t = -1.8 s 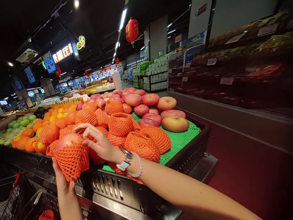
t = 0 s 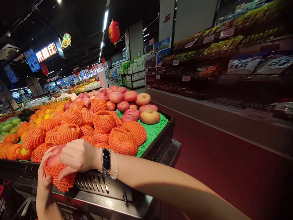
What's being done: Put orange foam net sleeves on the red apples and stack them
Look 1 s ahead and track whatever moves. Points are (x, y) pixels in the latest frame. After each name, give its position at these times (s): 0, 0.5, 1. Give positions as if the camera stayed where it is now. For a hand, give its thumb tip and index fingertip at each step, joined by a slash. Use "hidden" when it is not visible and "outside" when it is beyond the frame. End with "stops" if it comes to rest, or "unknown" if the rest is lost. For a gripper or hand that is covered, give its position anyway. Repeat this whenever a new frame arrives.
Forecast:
right hand: (54, 183)/(63, 159) (55, 176)/(59, 161) (56, 172)/(60, 161)

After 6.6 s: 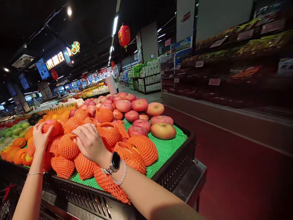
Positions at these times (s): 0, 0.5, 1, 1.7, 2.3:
orange foam net sleeve: hidden hidden hidden (45, 203) (75, 211)
left hand: (48, 126)/(44, 124) (36, 148)/(30, 139) unknown
right hand: (78, 137)/(72, 134) (78, 135)/(75, 134) (77, 137)/(75, 140) (76, 139)/(74, 143) (53, 206)/(50, 183)

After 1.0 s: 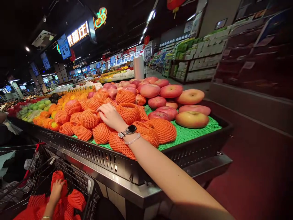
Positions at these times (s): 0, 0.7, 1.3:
orange foam net sleeve: hidden (71, 154) (98, 156)
right hand: (100, 113)/(97, 115) (98, 114)/(96, 117) (86, 147)/(80, 138)

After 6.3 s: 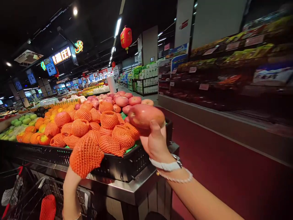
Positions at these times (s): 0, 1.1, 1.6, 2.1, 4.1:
orange foam net sleeve: (87, 155) (97, 168) (91, 166) (100, 157) (103, 157)
yellow-red apple: (146, 117) (111, 159) (106, 155) (102, 151) (107, 154)
left hand: (94, 155)/(89, 144) (111, 171)/(102, 147) unknown
right hand: (148, 118)/(147, 109) (114, 165)/(106, 131) (108, 171)/(111, 160) (117, 148)/(121, 150) (116, 159)/(112, 143)

